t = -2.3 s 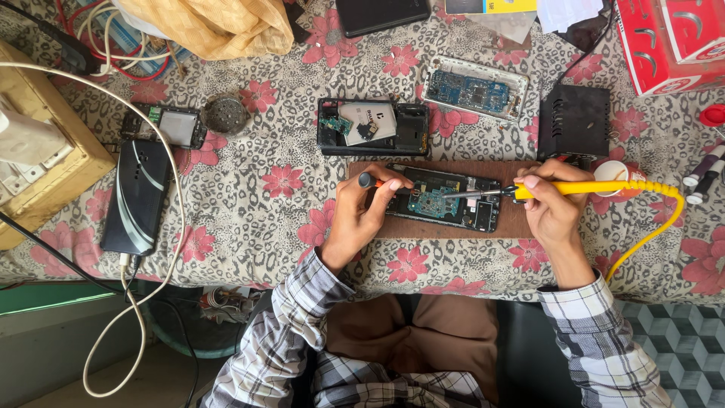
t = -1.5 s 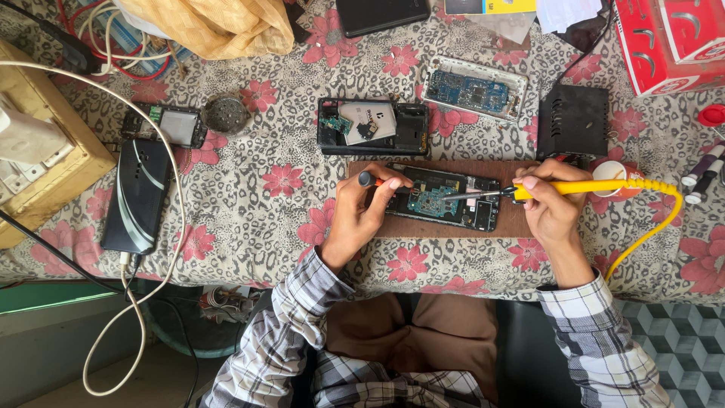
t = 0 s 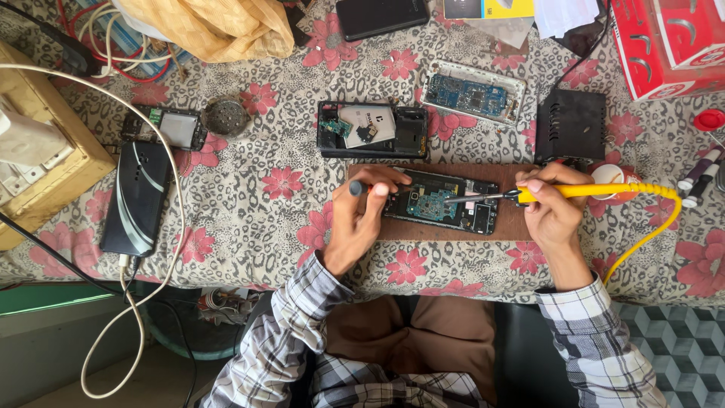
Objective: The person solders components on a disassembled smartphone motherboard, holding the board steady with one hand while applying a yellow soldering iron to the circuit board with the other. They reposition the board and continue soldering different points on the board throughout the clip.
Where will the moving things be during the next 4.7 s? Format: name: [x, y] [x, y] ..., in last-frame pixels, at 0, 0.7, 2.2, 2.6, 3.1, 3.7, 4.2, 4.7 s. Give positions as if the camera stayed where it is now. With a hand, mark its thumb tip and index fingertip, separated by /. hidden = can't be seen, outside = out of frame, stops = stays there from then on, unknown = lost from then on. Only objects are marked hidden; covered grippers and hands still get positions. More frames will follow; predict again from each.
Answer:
orange screwdriver with grey cap: [368, 189] [379, 196] [399, 199] [395, 196] stops
left hand: [387, 182]/[392, 191] [398, 185]/[413, 170] [416, 201]/[419, 196] [412, 197]/[418, 196] stops

